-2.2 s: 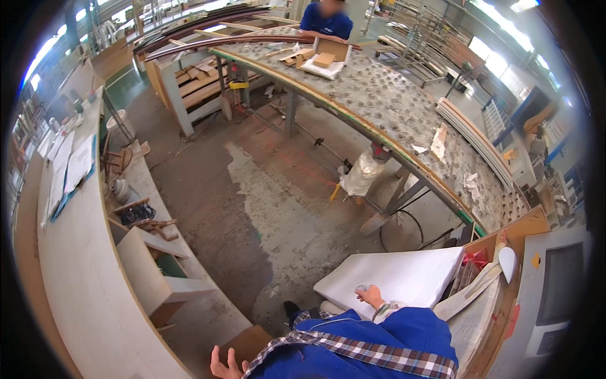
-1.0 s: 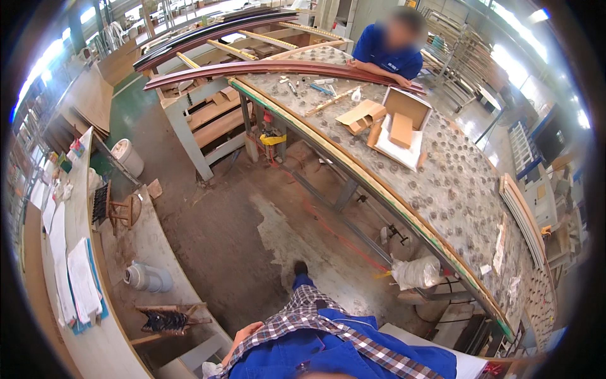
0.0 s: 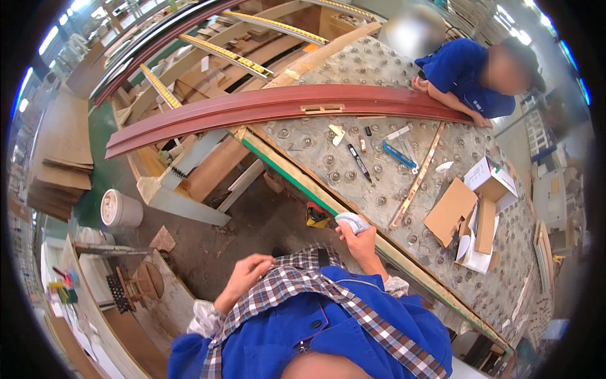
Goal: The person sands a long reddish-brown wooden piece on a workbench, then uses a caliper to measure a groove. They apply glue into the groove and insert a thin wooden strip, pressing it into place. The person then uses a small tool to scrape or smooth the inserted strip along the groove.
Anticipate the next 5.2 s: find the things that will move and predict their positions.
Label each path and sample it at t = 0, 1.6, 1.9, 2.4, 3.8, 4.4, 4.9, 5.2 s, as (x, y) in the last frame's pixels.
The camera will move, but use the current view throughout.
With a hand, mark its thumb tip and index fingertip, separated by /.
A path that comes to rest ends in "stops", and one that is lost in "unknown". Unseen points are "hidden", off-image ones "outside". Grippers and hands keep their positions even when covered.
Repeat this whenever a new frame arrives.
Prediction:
long reddish-brown wooden piece: (308, 100) (320, 117) (319, 118) (320, 120) stops
folded white-grey sandpaper: (351, 222) (320, 131) (317, 132) (316, 127) (315, 132) (315, 134) (323, 134) (338, 132)
left hand: (269, 264)/(273, 261) (322, 94)/(321, 86) (323, 95)/(322, 91) (322, 97)/(320, 92) stops
right hand: (341, 222)/(340, 219) (310, 126)/(312, 128) (310, 128)/(313, 131) (311, 126)/(313, 127) (309, 128)/(312, 129) (309, 128)/(312, 133) (318, 128)/(320, 133) (335, 128)/(338, 127)

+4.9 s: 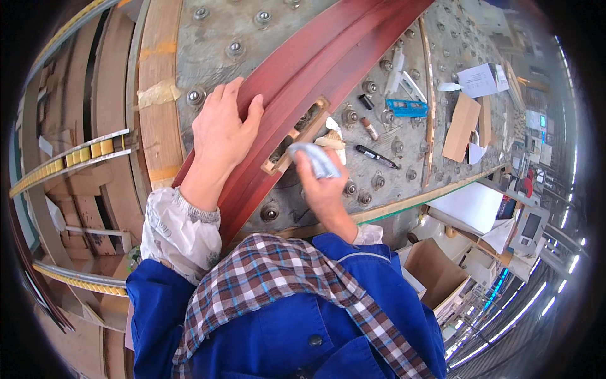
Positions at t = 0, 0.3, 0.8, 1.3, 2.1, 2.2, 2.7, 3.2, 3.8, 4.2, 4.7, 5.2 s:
folded white-grey sandpaper: (317, 159) (334, 137) (324, 138) (331, 141) (333, 141) (322, 133) (323, 132) (327, 138) (328, 138) (326, 136) stops
right hand: (300, 153)/(308, 157) (322, 130)/(328, 127) (329, 143)/(330, 123) (332, 146)/(333, 122) (334, 144)/(334, 121) (331, 141)/(331, 118) (333, 142)/(333, 120) (339, 147)/(332, 125) (334, 146)/(333, 123) (332, 145)/(332, 122) (331, 145)/(330, 124) (335, 141)/(331, 120)

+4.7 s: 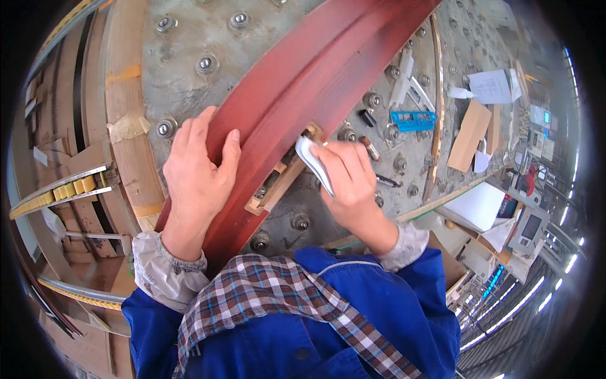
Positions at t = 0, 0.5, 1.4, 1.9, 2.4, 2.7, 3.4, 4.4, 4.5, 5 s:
folded white-grey sandpaper: (313, 164) (315, 161) (323, 167) (318, 167) (316, 171) (318, 183) (314, 200) (288, 232) (291, 229) (314, 199)
left hand: (230, 134)/(212, 109) (228, 135)/(211, 110) (228, 137)/(212, 111) (229, 138)/(213, 112) (229, 137)/(212, 111) (234, 139)/(213, 111) (230, 128)/(209, 104) (230, 121)/(208, 99) stops
right hand: (322, 173)/(321, 151) (327, 168)/(322, 147) (329, 171)/(328, 148) (331, 173)/(321, 153) (322, 175)/(319, 152) (321, 179)/(318, 157) (303, 200)/(309, 181) (281, 230)/(281, 219) (284, 225)/(285, 215) (305, 197)/(302, 180)

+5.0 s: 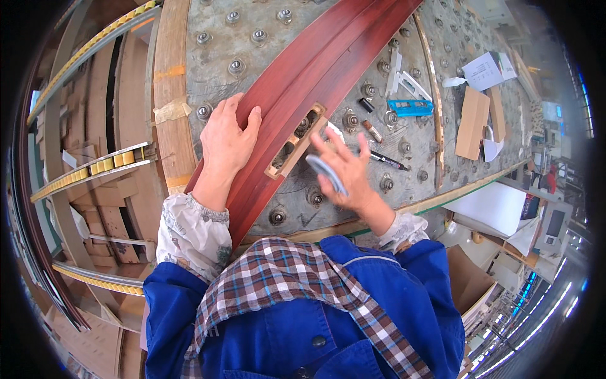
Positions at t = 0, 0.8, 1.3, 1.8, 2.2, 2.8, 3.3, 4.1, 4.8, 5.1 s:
long reddish-brown wooden piece: (277, 132) (278, 131) (277, 131) (270, 126) (268, 122) (267, 120) (274, 119) (278, 118) (265, 131) (270, 122)
folded white-grey sandpaper: (327, 174) (317, 162) (319, 154) (339, 186) (335, 200) (330, 214) (327, 224) (361, 203) (387, 119) (387, 119)
left hand: (255, 109)/(238, 94) (257, 108)/(240, 94) (255, 109)/(237, 95) (248, 105)/(232, 93) (247, 98)/(235, 90) (240, 92)/(231, 83) (278, 176)/(271, 156) (324, 66)/(316, 51) (226, 120)/(213, 95) (234, 117)/(214, 90)
right hand: (319, 175)/(316, 159) (316, 170)/(308, 147) (322, 160)/(315, 137) (328, 185)/(357, 127) (280, 232)/(273, 195) (279, 242)/(266, 240) (319, 233)/(326, 215) (360, 198)/(372, 186) (327, 74)/(365, 69) (307, 103)/(352, 91)

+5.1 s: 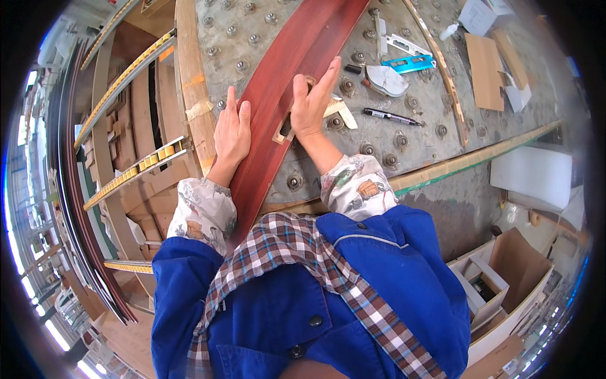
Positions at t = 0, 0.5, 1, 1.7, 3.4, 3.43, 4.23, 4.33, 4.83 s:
long reddish-brown wooden piece: (273, 102) (268, 98) (253, 98) (265, 105) (262, 123) (261, 123) (262, 102) (255, 106) (258, 107)
folded white-grey sandpaper: (386, 81) (386, 81) (386, 81) (386, 81) (386, 81) (386, 81) (379, 78) (378, 77) (371, 75)
left hand: (244, 104)/(228, 89) (228, 102)/(227, 97) (210, 103)/(216, 108) (256, 209)/(239, 172) (247, 227)/(239, 173) (246, 227)/(239, 173) (264, 138)/(256, 130) (256, 141)/(251, 132) (233, 147)/(236, 147)
right hand: (294, 78)/(337, 61) (228, 220)/(218, 204) (276, 185)/(272, 172) (303, 152)/(290, 121) (290, 141)/(282, 104) (288, 138)/(281, 103) (265, 109)/(251, 104) (273, 77)/(261, 69) (393, 88)/(389, 71)

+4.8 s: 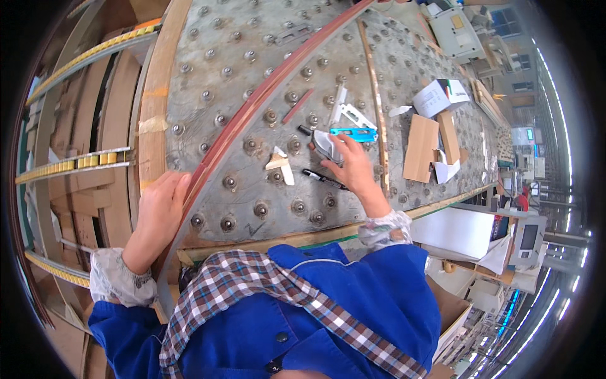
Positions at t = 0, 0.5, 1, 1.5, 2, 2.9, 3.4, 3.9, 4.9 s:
long reddish-brown wooden piece: (220, 147) (218, 153) (215, 155) (226, 134) (226, 134) (225, 143) (222, 144) (218, 143) (217, 144)
folded white-grey sandpaper: (327, 146) (365, 157) (365, 157) (365, 157) (365, 157) hidden hidden hidden hidden
metal strike plate with blue film: (355, 135) (339, 133) (352, 120) (250, 178) (291, 212) (262, 174) (260, 171) (268, 162) (267, 166)
left hand: (187, 179)/(188, 178) (166, 210)/(164, 213) (193, 202)/(178, 190) (236, 198)/(227, 180) (227, 196)/(247, 214) (224, 180)/(206, 169) (223, 177)/(206, 171) (223, 177)/(208, 166) (219, 177)/(206, 166)
right hand: (337, 154)/(339, 139) (353, 133)/(347, 117) (354, 127)/(353, 118) (278, 180)/(254, 174) (263, 236)/(237, 188) (247, 173)/(222, 168) (244, 168)/(220, 163) (237, 163)/(220, 150) (232, 166)/(222, 150)

